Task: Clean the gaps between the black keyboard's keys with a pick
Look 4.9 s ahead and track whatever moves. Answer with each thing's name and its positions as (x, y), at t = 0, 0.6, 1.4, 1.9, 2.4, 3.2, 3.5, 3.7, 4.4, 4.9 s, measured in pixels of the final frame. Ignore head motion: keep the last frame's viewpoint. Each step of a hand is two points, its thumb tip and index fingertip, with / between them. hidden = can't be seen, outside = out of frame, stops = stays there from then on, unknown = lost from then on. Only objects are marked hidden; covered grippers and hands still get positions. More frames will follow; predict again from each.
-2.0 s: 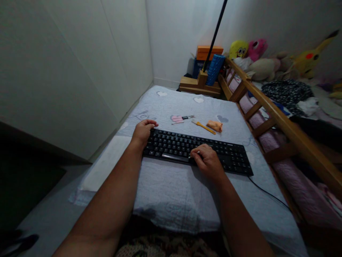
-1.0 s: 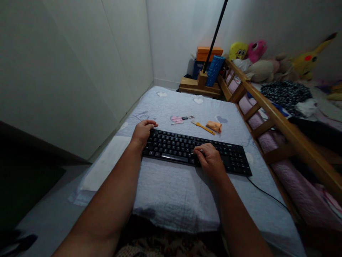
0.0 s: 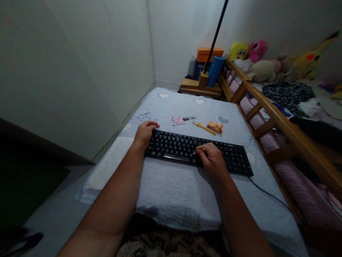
right hand: (199, 150)/(195, 153) (201, 150)/(198, 154) (203, 151)/(200, 154) (202, 153)/(199, 157) (202, 152)/(199, 154) (202, 155)/(199, 159) (199, 155)/(195, 158) (198, 154)/(195, 158) (203, 154)/(201, 159) (201, 154)/(199, 159)

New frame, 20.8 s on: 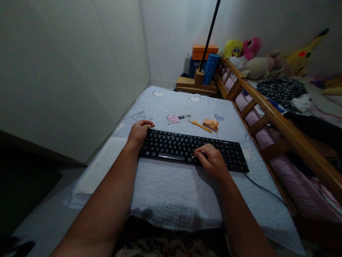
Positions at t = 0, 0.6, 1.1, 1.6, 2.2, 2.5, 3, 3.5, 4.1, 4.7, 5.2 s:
right hand: (197, 152)/(194, 156) (198, 150)/(195, 154) (198, 152)/(195, 156) (198, 150)/(195, 152) (199, 150)/(196, 153) (199, 150)/(195, 153) (203, 149)/(199, 152) (201, 149)/(197, 153) (202, 149)/(199, 152) (203, 150)/(200, 154) (202, 153)/(200, 157)

